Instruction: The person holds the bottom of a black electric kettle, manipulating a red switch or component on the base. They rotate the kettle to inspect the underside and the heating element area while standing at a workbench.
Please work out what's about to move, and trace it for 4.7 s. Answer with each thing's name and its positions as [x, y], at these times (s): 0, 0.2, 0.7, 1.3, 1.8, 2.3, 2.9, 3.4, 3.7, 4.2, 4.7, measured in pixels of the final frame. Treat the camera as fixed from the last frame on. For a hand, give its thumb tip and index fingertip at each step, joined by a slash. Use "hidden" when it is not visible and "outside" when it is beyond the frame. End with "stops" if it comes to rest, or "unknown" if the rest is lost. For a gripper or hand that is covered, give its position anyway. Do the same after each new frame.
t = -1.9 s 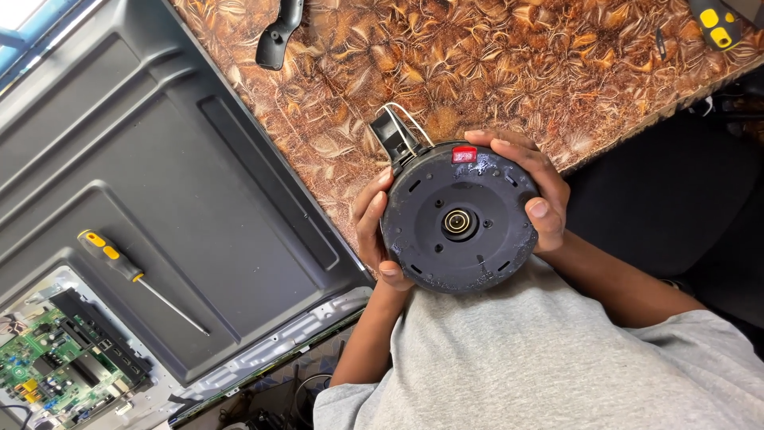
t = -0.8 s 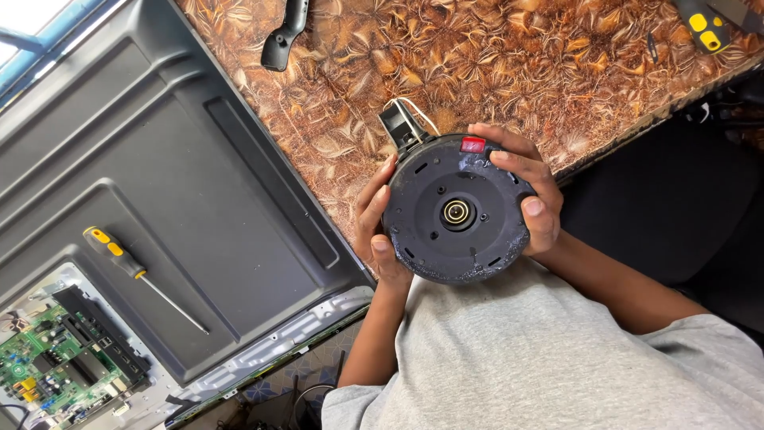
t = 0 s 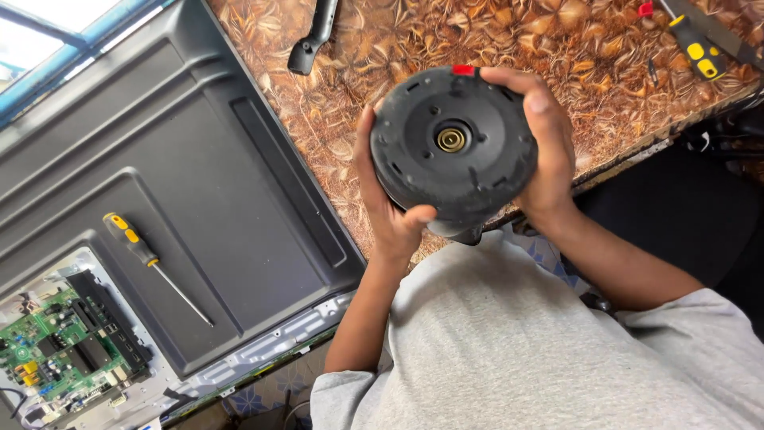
black electric kettle body: [451, 173] [446, 188] [455, 177] [419, 181] [407, 198] stops
round black kettle base cover with red sticker: [454, 141] [440, 111] [457, 100] [420, 177] [398, 180] [370, 125] [371, 119] [379, 124] [379, 123] [390, 148] [413, 196]
left hand: [430, 214]/[368, 115] [405, 167]/[358, 84] [432, 155]/[376, 82] [397, 264]/[350, 190] [340, 290]/[335, 170] [323, 188]/[326, 178] [337, 179]/[324, 170] [331, 184]/[314, 165] [332, 182]/[317, 163] [331, 191]/[317, 166] [337, 248]/[338, 205]
right hand: [534, 98]/[487, 77] [531, 93]/[465, 90] [540, 82]/[479, 96] [465, 163]/[455, 105] [495, 254]/[452, 103] [421, 101]/[401, 70] [423, 95]/[409, 65] [432, 99]/[411, 74] [432, 99]/[411, 71] [427, 114]/[419, 96] [443, 184]/[429, 142]

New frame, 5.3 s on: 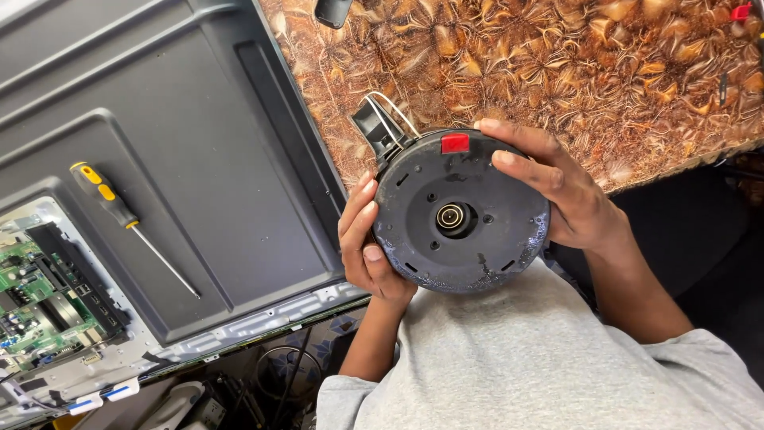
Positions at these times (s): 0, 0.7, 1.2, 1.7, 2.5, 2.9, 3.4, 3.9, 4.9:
right hand: [511, 211]/[500, 161] [548, 216]/[499, 141] [511, 178]/[481, 139] [511, 173]/[480, 139] [513, 169]/[482, 139] [512, 176]/[483, 143] [510, 176]/[482, 145] [501, 178]/[472, 146] [509, 168]/[477, 140]

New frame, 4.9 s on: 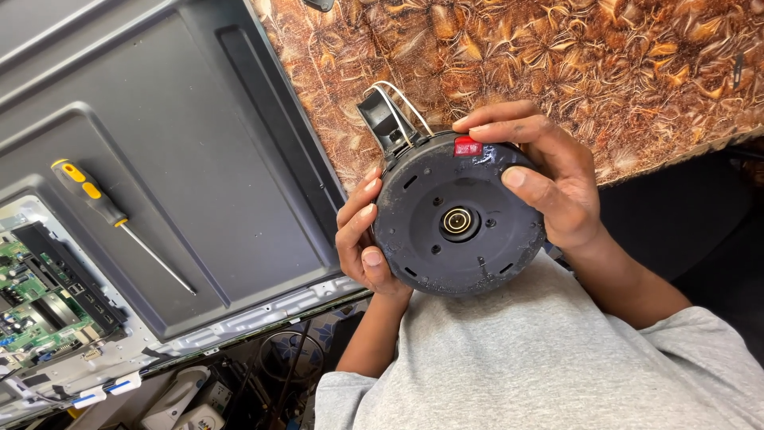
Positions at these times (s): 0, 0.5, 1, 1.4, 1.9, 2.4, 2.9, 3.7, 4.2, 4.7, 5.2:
black electric kettle body: [457, 220] [452, 224] [454, 228] [461, 225] [470, 228] [467, 235] [467, 235] [467, 235] [467, 235] [466, 231] [458, 233]
round black kettle base cover with red sticker: [460, 216] [455, 221] [455, 227] [464, 225] [479, 227] [482, 229] [475, 215] [462, 206] [466, 212] [469, 221] [463, 228]
left hand: [368, 254]/[374, 212] [362, 257]/[368, 215] [365, 270]/[370, 213] [373, 265]/[376, 212] [379, 269]/[382, 210] [415, 312]/[394, 248] [447, 319]/[404, 278] [470, 285]/[439, 286] [483, 312]/[446, 298] [468, 298]/[373, 221] [487, 306]/[366, 250]
right hand: [511, 172]/[477, 140] [502, 178]/[474, 147] [497, 177]/[469, 145] [510, 172]/[478, 140] [539, 164]/[501, 136] [546, 114]/[503, 112] [522, 53]/[487, 52] [413, 19]/[391, 34] [600, 193]/[532, 129] [569, 208]/[519, 132] [561, 171]/[492, 144]

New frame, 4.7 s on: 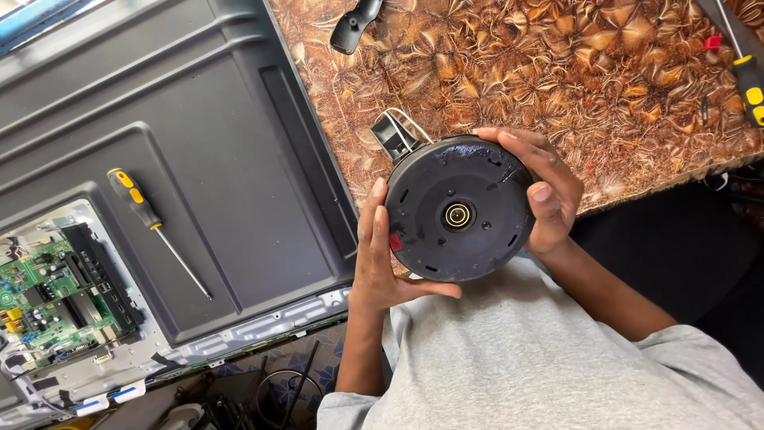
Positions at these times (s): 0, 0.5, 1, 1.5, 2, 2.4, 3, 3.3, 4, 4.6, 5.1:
black electric kettle body: [457, 215] [450, 217] [450, 218] [458, 220] [450, 215] [442, 211] [443, 216] [438, 216] [443, 225] [439, 224] [450, 212]
round black kettle base cover with red sticker: [461, 209] [455, 214] [455, 215] [463, 218] [460, 220] [457, 218] [459, 222] [454, 220] [462, 229] [453, 229] [455, 211]
left hand: [464, 289]/[378, 205] [481, 295]/[371, 233] [479, 294]/[371, 239] [477, 306]/[388, 245] [459, 306]/[396, 262] [459, 305]/[385, 247] [461, 308]/[389, 251] [448, 297]/[384, 248] [466, 314]/[385, 256] [454, 309]/[380, 257] [418, 288]/[394, 246]
right hand: [542, 191]/[500, 134] [532, 158]/[477, 143] [503, 152]/[464, 140] [501, 155]/[459, 142] [493, 168]/[448, 146] [492, 164]/[456, 151] [498, 171]/[459, 161] [487, 167]/[452, 158] [495, 169]/[458, 164] [479, 172]/[446, 165] [497, 156]/[467, 138]

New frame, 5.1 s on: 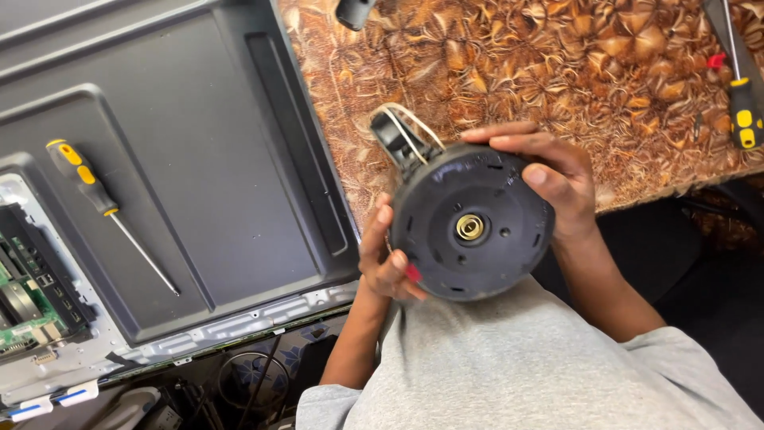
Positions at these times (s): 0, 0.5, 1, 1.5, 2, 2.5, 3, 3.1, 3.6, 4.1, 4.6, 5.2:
black electric kettle body: [468, 225] [476, 220] [468, 218] [469, 215] [468, 212] [466, 200] [464, 200] [462, 202] [468, 200] [469, 204] stops
round black kettle base cover with red sticker: [472, 223] [479, 217] [472, 214] [473, 212] [472, 209] [469, 203] [467, 203] [466, 204] [472, 203] stops
left hand: [419, 299]/[400, 255] [446, 294]/[391, 220] [449, 306]/[384, 229] [464, 305]/[388, 231] [466, 305]/[402, 240] [459, 293]/[410, 235] [460, 291]/[410, 239] [462, 295]/[408, 240] [461, 293]/[409, 235] [455, 294]/[407, 233] [454, 294]/[398, 225] [449, 294]/[383, 217]
right hand: [528, 170]/[494, 145] [544, 170]/[509, 140] [529, 164]/[487, 137] [527, 156]/[477, 133] [513, 153]/[466, 128] [480, 148]/[444, 127] [470, 149]/[442, 127] [468, 148]/[440, 129] [478, 142]/[448, 128] [483, 143]/[453, 128] [487, 145]/[460, 127] [498, 147]/[466, 128]

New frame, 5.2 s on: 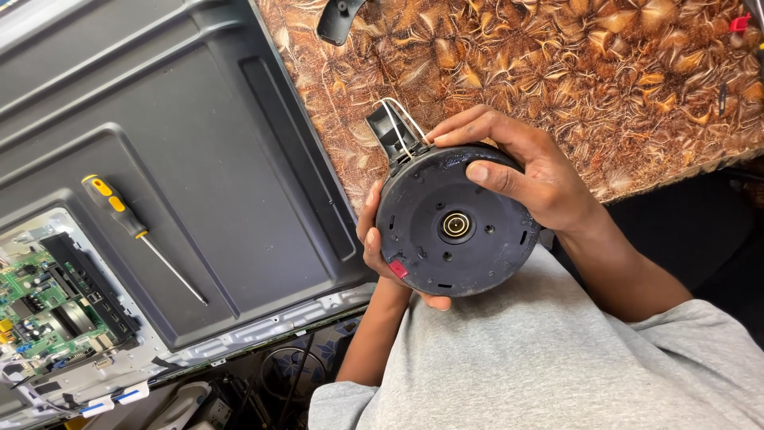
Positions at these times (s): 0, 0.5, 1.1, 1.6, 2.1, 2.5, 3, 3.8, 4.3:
black electric kettle body: [455, 223] [461, 227] [472, 227] [485, 227] [475, 229] [466, 232] [463, 235] [465, 238] [473, 237]
round black kettle base cover with red sticker: [457, 220] [461, 224] [474, 224] [487, 225] [480, 227] [471, 230] [469, 232] [470, 235] [475, 235]
left hand: [442, 305]/[371, 237] [435, 296]/[381, 234] [428, 253]/[401, 195] [441, 251]/[413, 192] [431, 252]/[403, 194] [425, 254]/[395, 200] [423, 256]/[395, 200] [427, 256]/[400, 202] [437, 251]/[402, 202]
right hand: [471, 166]/[444, 147] [472, 167]/[440, 146] [574, 131]/[519, 115] outside outside [472, 214]/[470, 207] [455, 214]/[441, 207] [462, 226]/[447, 216] [629, 135]/[615, 105]

